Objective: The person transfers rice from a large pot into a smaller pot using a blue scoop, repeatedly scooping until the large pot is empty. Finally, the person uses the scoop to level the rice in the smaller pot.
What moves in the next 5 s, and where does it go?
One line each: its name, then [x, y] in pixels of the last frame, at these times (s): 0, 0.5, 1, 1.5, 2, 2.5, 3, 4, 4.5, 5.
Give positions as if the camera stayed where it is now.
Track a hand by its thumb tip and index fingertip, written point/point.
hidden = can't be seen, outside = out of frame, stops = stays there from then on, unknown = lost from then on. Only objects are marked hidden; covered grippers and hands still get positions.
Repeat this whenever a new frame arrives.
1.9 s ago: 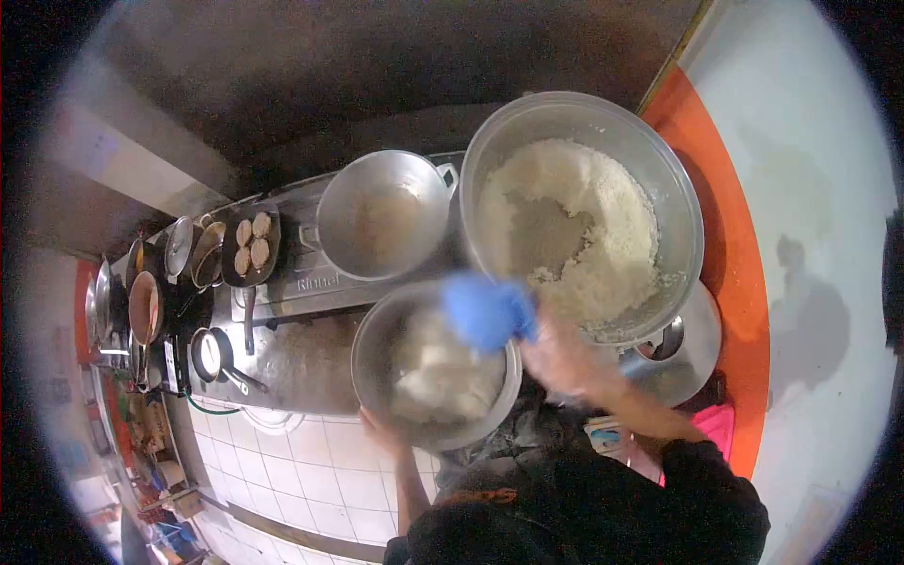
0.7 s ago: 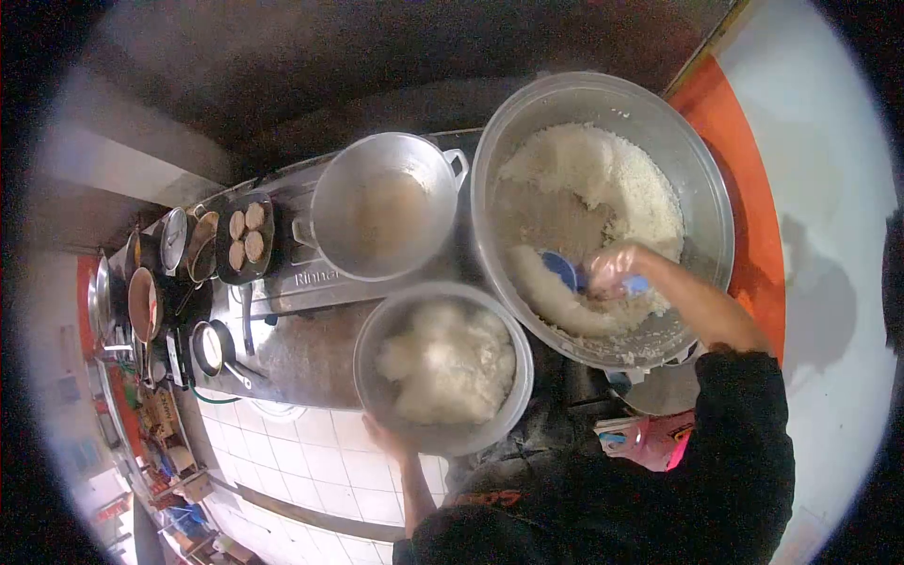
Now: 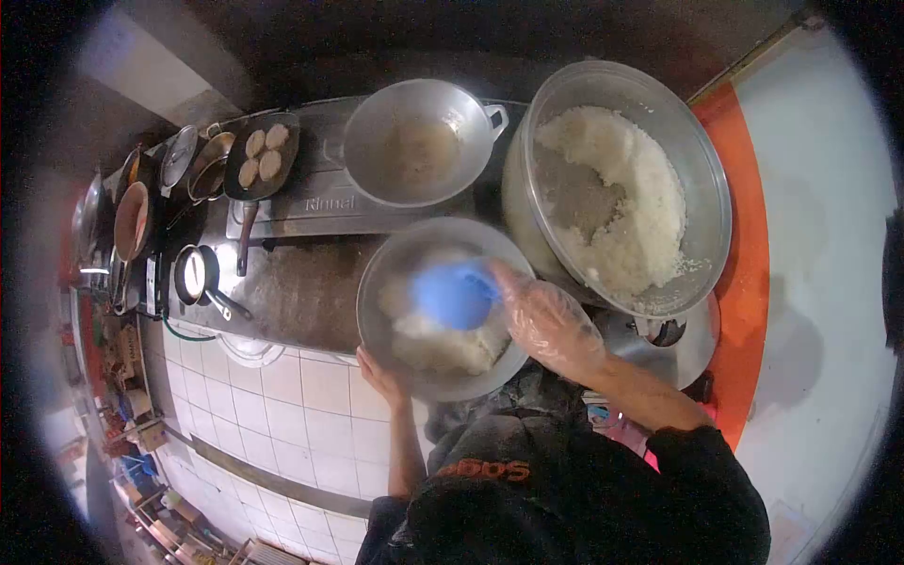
blue plastic scoop: [455, 294] [605, 235] [568, 223] [502, 291] [644, 146] [615, 130] [611, 155] [565, 233] [643, 225] [561, 243]
left hand: [378, 351]/[361, 340] [382, 350]/[358, 340] [379, 351]/[356, 343] [373, 348]/[362, 340] [387, 350]/[358, 342] [390, 346]/[372, 339] [385, 351]/[360, 342] [378, 352]/[358, 344] [364, 348]/[366, 338] [359, 350]/[374, 337]
right hand: [518, 300]/[507, 254] [628, 246]/[627, 233] [569, 240]/[569, 241] [549, 310]/[545, 273] [653, 168]/[662, 149] [628, 140]/[631, 140] [623, 169]/[625, 165] [587, 240]/[588, 234] [627, 266]/[630, 236] [579, 267]/[590, 213]

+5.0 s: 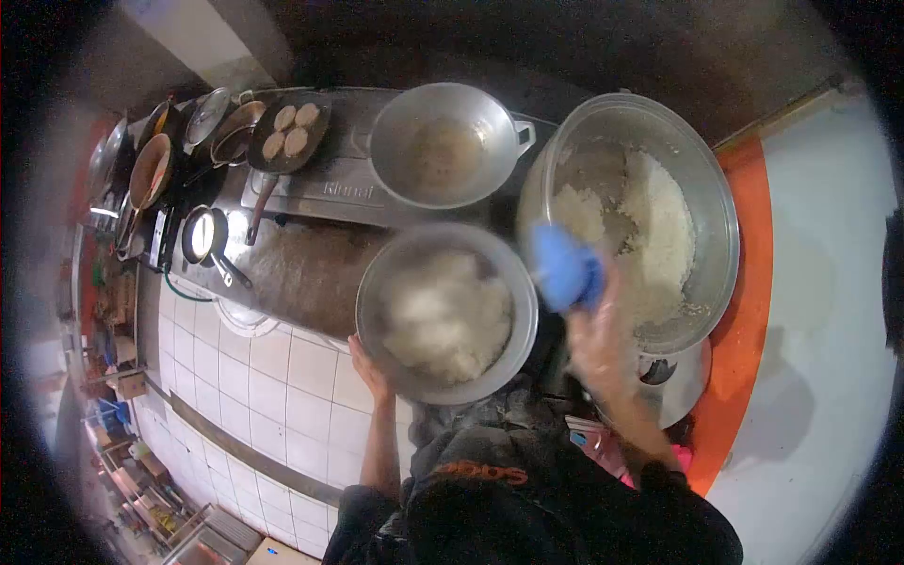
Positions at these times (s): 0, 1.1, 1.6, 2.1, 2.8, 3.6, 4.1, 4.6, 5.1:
blue plastic scoop: [568, 268] [646, 277] [494, 302] [592, 186] [627, 298] [660, 259] [643, 302] [598, 283] [640, 267]
left hand: [353, 338]/[369, 329] [370, 348]/[350, 330] [353, 339]/[367, 328] [356, 337]/[359, 327] [372, 345]/[347, 332] [365, 341]/[354, 327] [353, 338]/[363, 328] [352, 343]/[359, 335] [379, 339]/[358, 329]
right hand: [581, 294]/[601, 244] [645, 305]/[635, 273] [537, 334]/[536, 282] [614, 190]/[611, 186] [652, 312]/[648, 309] [677, 288]/[692, 261] [658, 321]/[660, 314] [620, 297]/[624, 297] [633, 284]/[626, 277]

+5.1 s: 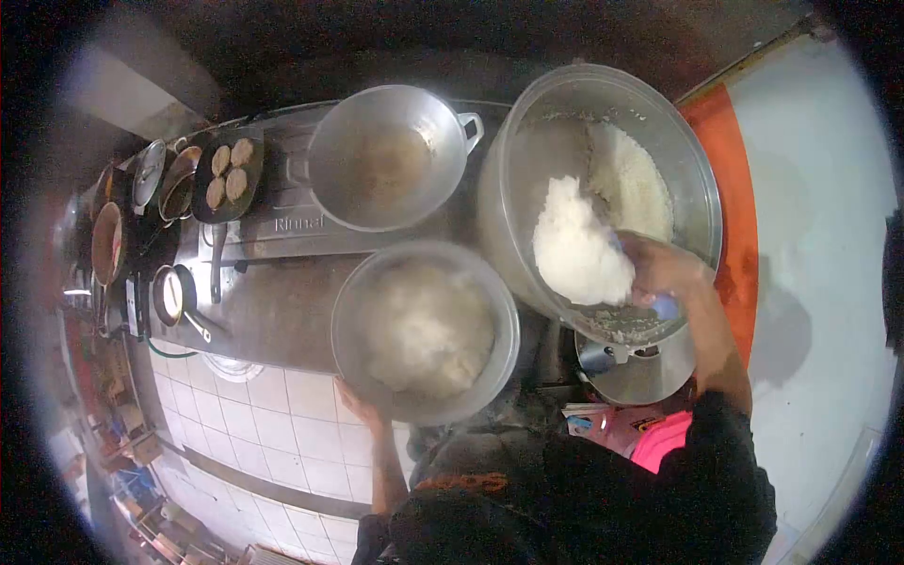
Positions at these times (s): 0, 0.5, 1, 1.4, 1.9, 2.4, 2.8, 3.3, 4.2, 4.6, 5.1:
blue plastic scoop: [619, 263] [484, 328] [658, 238] [637, 247] [615, 262] [619, 281] [491, 355] [664, 225] [618, 271] [648, 296] [619, 235]
left hand: [362, 374]/[341, 364] [341, 382]/[349, 364] [342, 377]/[342, 365] [337, 381]/[341, 369] [332, 382]/[348, 362] [339, 379]/[350, 364] [338, 383]/[349, 368] [348, 374]/[340, 363] [334, 380]/[348, 362] [338, 378]/[348, 363] [352, 375]/[348, 361]
right hand: [613, 283]/[605, 274] [522, 349]/[531, 301] [680, 247]/[679, 239] [662, 256]/[667, 256] [638, 263]/[641, 260] [641, 288]/[638, 286] [514, 367]/[514, 330] [684, 240]/[687, 222] [640, 269]/[639, 266] [644, 328]/[632, 274] [628, 260]/[641, 221]

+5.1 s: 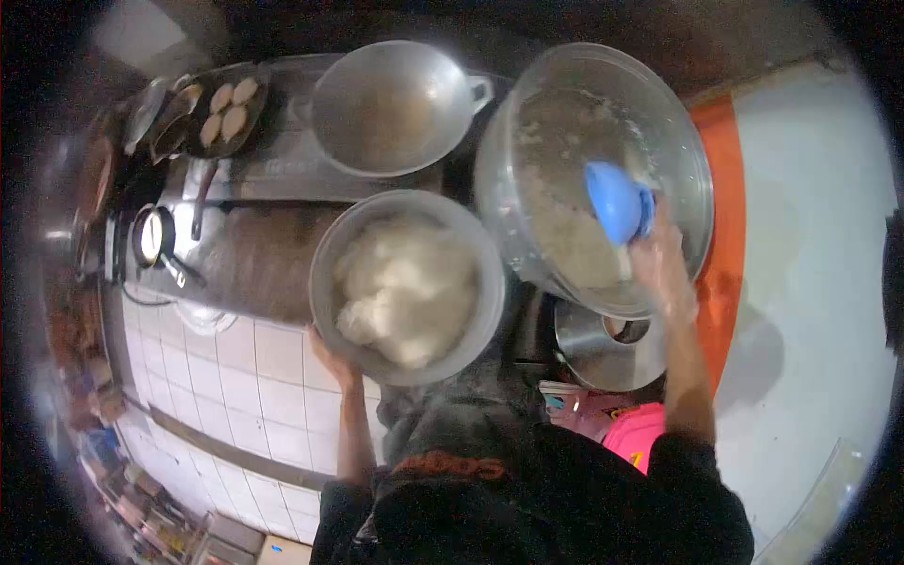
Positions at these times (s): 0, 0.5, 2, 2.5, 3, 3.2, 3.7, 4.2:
blue plastic scoop: [619, 202] [600, 211] [645, 261] [477, 315] [611, 195] [583, 193] [560, 238] [632, 234]
left hand: [327, 324]/[325, 311] [309, 328]/[321, 313] [313, 325]/[326, 309] [313, 329]/[330, 317] [318, 329]/[318, 313] [320, 333]/[309, 319] [306, 330]/[314, 313] [312, 335]/[325, 313]
right hand: [626, 228]/[641, 192] [622, 201]/[620, 198] [654, 272]/[657, 267] [491, 339]/[511, 295] [626, 209]/[633, 181] [605, 209]/[602, 201] [587, 252]/[596, 257] [655, 271]/[641, 255]

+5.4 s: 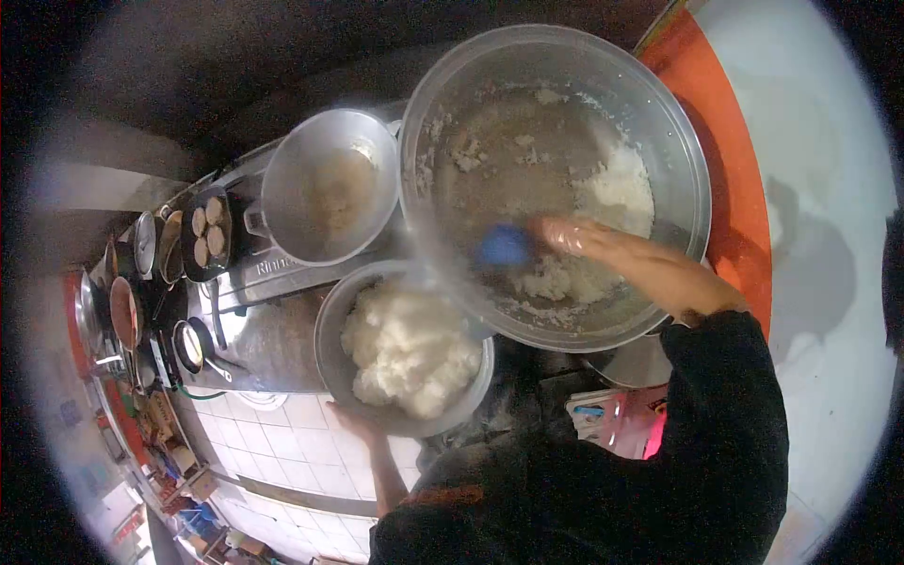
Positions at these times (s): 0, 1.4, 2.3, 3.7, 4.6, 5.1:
blue plastic scoop: [504, 247] [607, 126] [558, 232] [605, 194] [622, 231] [621, 261]
right hand: [526, 226]/[519, 218] [588, 150]/[584, 144] [597, 236]/[605, 239] [635, 221]/[645, 175] [638, 232]/[643, 235] [657, 238]/[649, 238]

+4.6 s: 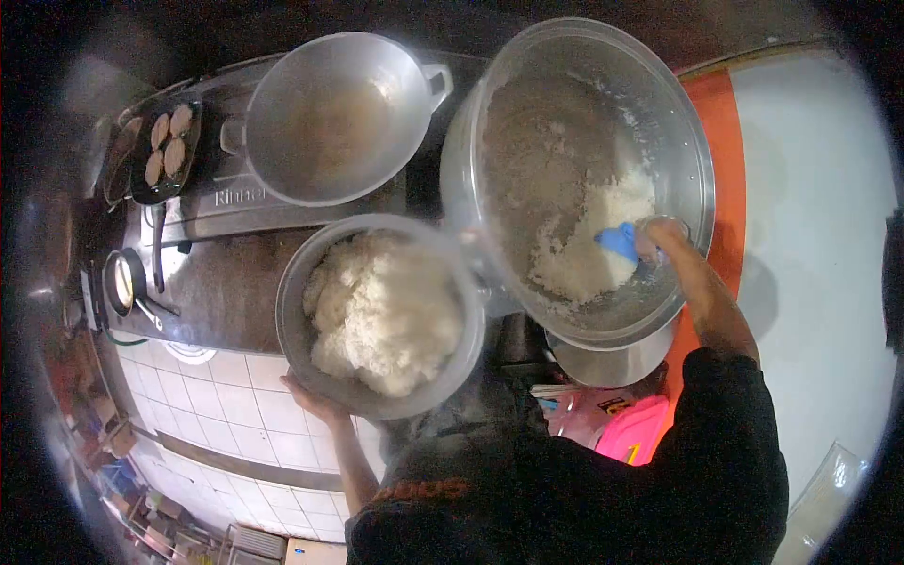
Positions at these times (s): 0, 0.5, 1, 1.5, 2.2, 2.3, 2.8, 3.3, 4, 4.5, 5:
blue plastic scoop: [619, 242] [617, 270] [395, 308] [627, 214] [580, 255] [577, 260] [612, 275] [417, 315] [497, 184] [560, 205] [563, 222]
left hand: [285, 378]/[298, 354] [288, 374]/[300, 354] [294, 375]/[300, 358] [292, 374]/[296, 354] [291, 384]/[283, 357] [279, 380]/[292, 353] [294, 386]/[296, 359] [300, 377]/[288, 361] [289, 373]/[287, 355] [291, 375]/[280, 359] [290, 376]/[276, 363]
right hand: [635, 247]/[637, 250] [657, 259]/[646, 256] [445, 332]/[452, 291] [644, 229]/[647, 209] [611, 258]/[609, 251] [599, 261]/[598, 255] [619, 303]/[608, 288] [445, 342]/[451, 299] [543, 188]/[540, 169] [584, 188]/[579, 192] [588, 210]/[590, 214]

